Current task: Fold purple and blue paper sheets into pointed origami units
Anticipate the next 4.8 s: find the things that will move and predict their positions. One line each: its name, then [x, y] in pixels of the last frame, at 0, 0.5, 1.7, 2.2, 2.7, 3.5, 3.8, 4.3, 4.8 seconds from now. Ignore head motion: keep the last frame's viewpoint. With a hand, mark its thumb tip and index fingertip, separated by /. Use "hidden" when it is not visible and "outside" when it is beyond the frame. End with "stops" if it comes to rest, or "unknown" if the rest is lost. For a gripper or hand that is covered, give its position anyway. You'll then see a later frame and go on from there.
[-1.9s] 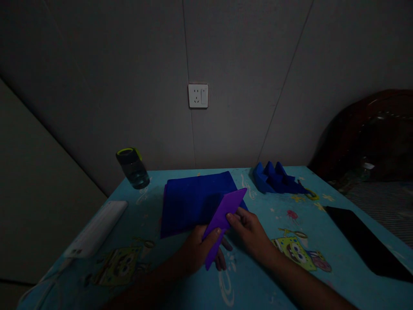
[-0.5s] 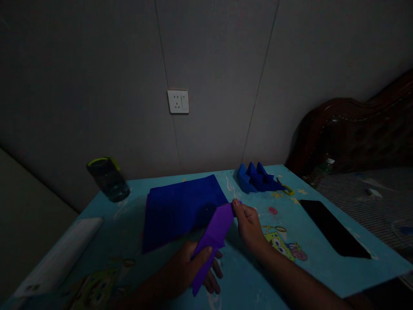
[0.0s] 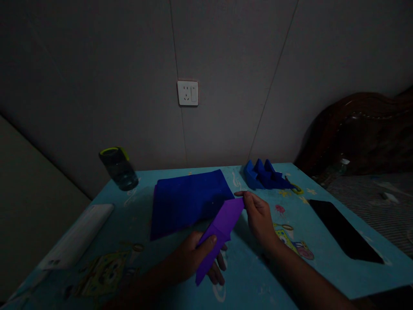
purple origami paper boat: [220, 232] [211, 219] [211, 222] [210, 227] [200, 219] [238, 174] [245, 175] [246, 175] [234, 166]
left hand: [218, 235]/[223, 247] [205, 218]/[216, 223] [212, 228]/[212, 213] [213, 227]/[212, 212] [197, 216]/[202, 210] [200, 216]/[207, 212] [205, 218]/[212, 225] [195, 209]/[200, 217] [161, 202]/[163, 196]
right hand: [245, 192]/[235, 192] [218, 216]/[211, 216] [218, 220]/[213, 225] [218, 218]/[214, 210] [213, 239]/[207, 234] [241, 193]/[239, 192] [245, 191]/[245, 195] [246, 192]/[247, 186] [234, 202]/[234, 200]

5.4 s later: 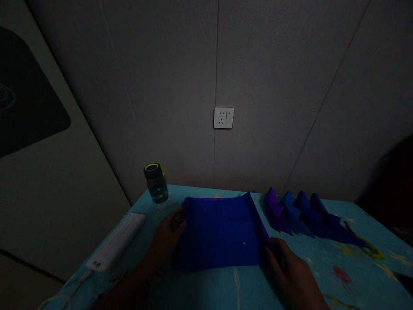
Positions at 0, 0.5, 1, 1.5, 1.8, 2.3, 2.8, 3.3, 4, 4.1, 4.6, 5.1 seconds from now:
blue paper sheet: [219, 232] [233, 232] [255, 260] [234, 257] [237, 260] [246, 275] [239, 261] [241, 258] [241, 264] [240, 264] [237, 270] [233, 265]
left hand: [187, 220]/[186, 210] [193, 223]/[192, 217] [208, 222]/[213, 210] [209, 233]/[206, 218] [208, 233]/[204, 218] [201, 223]/[216, 227] [210, 235]/[206, 220] [214, 242]/[214, 235] [220, 256]/[222, 231] [220, 256]/[222, 232] [222, 262]/[229, 244] [221, 257]/[226, 239]
right hand: [267, 250]/[264, 244] [285, 232]/[285, 227] [285, 203]/[278, 195] [262, 245]/[255, 228] [262, 240]/[257, 224] [271, 246]/[268, 248] [286, 228]/[270, 215] [261, 244]/[257, 224] [261, 260]/[248, 246] [260, 266]/[247, 246] [249, 266]/[238, 250] [244, 298]/[235, 251]

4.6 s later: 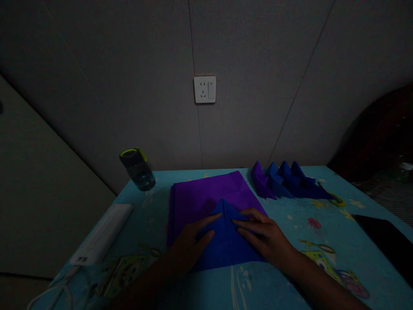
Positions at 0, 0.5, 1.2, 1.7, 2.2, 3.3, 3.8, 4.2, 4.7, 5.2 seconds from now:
blue paper sheet: [226, 237] [221, 233] [222, 231] [233, 237] [223, 217] [225, 211] [224, 210] [227, 208] [226, 209] [228, 218]
left hand: [214, 232]/[220, 215] [213, 228]/[217, 211] [213, 229]/[218, 215] [217, 261]/[221, 226] [203, 214]/[199, 199] [199, 218]/[199, 204] [197, 209]/[195, 196] [201, 213]/[202, 215] [197, 214]/[203, 206] [194, 212]/[198, 198]
right hand: [239, 231]/[228, 219] [236, 256]/[225, 220] [239, 241]/[227, 221] [245, 219]/[239, 215] [251, 206]/[250, 192] [250, 210]/[239, 199] [249, 210]/[242, 214] [252, 206]/[245, 206] [256, 207]/[254, 204] [254, 206]/[255, 207]

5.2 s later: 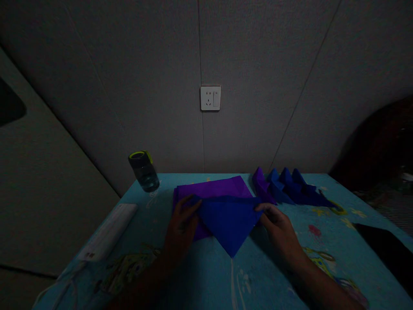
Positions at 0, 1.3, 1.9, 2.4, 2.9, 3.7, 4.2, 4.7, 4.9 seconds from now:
blue paper sheet: [230, 220] [231, 230] [229, 217] [224, 203] [225, 205] [225, 205] [222, 206] [217, 211] [217, 215]
left hand: [197, 214]/[201, 201] [202, 220]/[203, 210] [203, 215]/[203, 203] [202, 210]/[202, 212] [202, 214]/[201, 203] [203, 219]/[201, 203] [210, 225]/[214, 215] [208, 224]/[208, 218] [209, 219]/[204, 207]
right hand: [256, 210]/[256, 211] [254, 214]/[253, 210] [255, 212]/[249, 199] [252, 209]/[250, 219] [254, 208]/[258, 207] [255, 212]/[250, 200] [242, 231]/[234, 217] [231, 249]/[219, 236] [241, 233]/[233, 217]

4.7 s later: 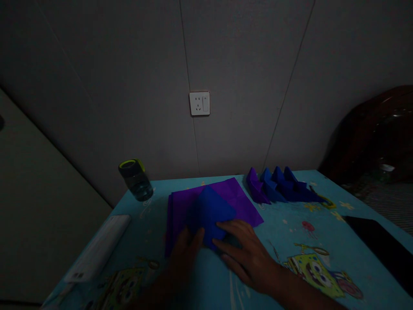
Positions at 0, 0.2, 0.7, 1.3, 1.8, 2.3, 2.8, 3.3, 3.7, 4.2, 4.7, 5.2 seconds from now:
blue paper sheet: [212, 216] [212, 219] [217, 226] [218, 223] [220, 226] [221, 225] [230, 231] [229, 232] [222, 234] [220, 237] [227, 232] [226, 235]
left hand: [203, 230]/[204, 224] [204, 225]/[199, 213] [204, 229]/[204, 220] [198, 222]/[200, 213] [198, 228]/[203, 216] [199, 227]/[204, 213] [205, 238]/[213, 227] [208, 234]/[204, 211] [208, 234]/[209, 222] [206, 229]/[206, 223] [208, 244]/[211, 230] [213, 250]/[212, 234]
right hand: [227, 254]/[215, 241] [236, 236]/[228, 221] [240, 237]/[228, 226] [241, 227]/[231, 223] [243, 226]/[233, 223] [243, 227]/[235, 224] [245, 217]/[243, 214] [242, 218]/[238, 211] [239, 224]/[233, 217] [236, 227]/[228, 222] [243, 228]/[243, 235] [239, 243]/[234, 225]

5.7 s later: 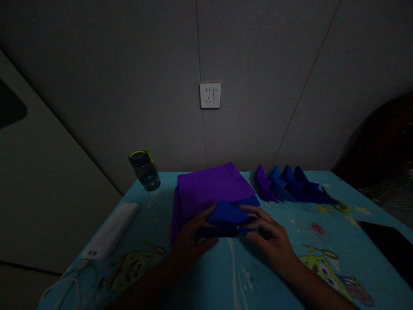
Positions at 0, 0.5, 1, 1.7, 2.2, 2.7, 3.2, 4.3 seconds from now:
blue paper sheet: [228, 219] [229, 225] [241, 204] [243, 201] [249, 196] [234, 222] [235, 219] [232, 227]
flat purple paper sheet: [213, 189] [213, 189] [211, 188] [210, 193] [211, 200] stops
left hand: [219, 240]/[218, 232] [217, 233]/[216, 215] [204, 217]/[206, 202] [202, 221]/[206, 215] [192, 227]/[199, 225] [231, 225]/[226, 204] [219, 215]/[223, 203] [230, 242]/[224, 214]
right hand: [244, 232]/[244, 234] [240, 226]/[236, 217] [253, 207]/[254, 227] [256, 204]/[256, 220] [263, 199]/[260, 215] [245, 221]/[245, 238] [235, 231]/[233, 231] [239, 238]/[233, 214]

